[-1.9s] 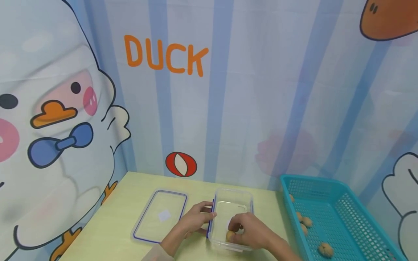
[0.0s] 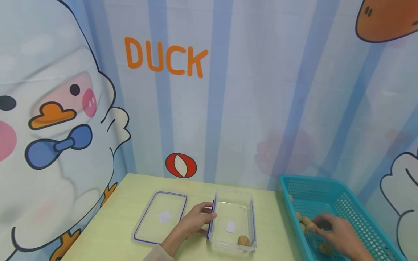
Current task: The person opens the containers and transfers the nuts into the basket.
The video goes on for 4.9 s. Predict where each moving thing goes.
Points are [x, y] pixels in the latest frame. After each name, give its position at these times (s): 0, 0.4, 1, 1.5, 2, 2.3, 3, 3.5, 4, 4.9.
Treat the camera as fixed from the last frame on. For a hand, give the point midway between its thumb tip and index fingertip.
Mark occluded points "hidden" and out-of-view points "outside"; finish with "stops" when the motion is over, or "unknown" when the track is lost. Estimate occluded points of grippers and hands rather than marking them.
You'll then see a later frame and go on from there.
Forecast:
brown walnut: [312, 228] [311, 229] [313, 234] [315, 238] [315, 238] [315, 238] [315, 238] [315, 238] [315, 238] hidden
brown walnut: [244, 241] [244, 241] [244, 241] [244, 241] [244, 241] [243, 240] [239, 236] [264, 217] [307, 213] hidden
right hand: [301, 217] [301, 219] [282, 204] [245, 212] [237, 226] [238, 231] [234, 226] [257, 209] [297, 204] [298, 228]

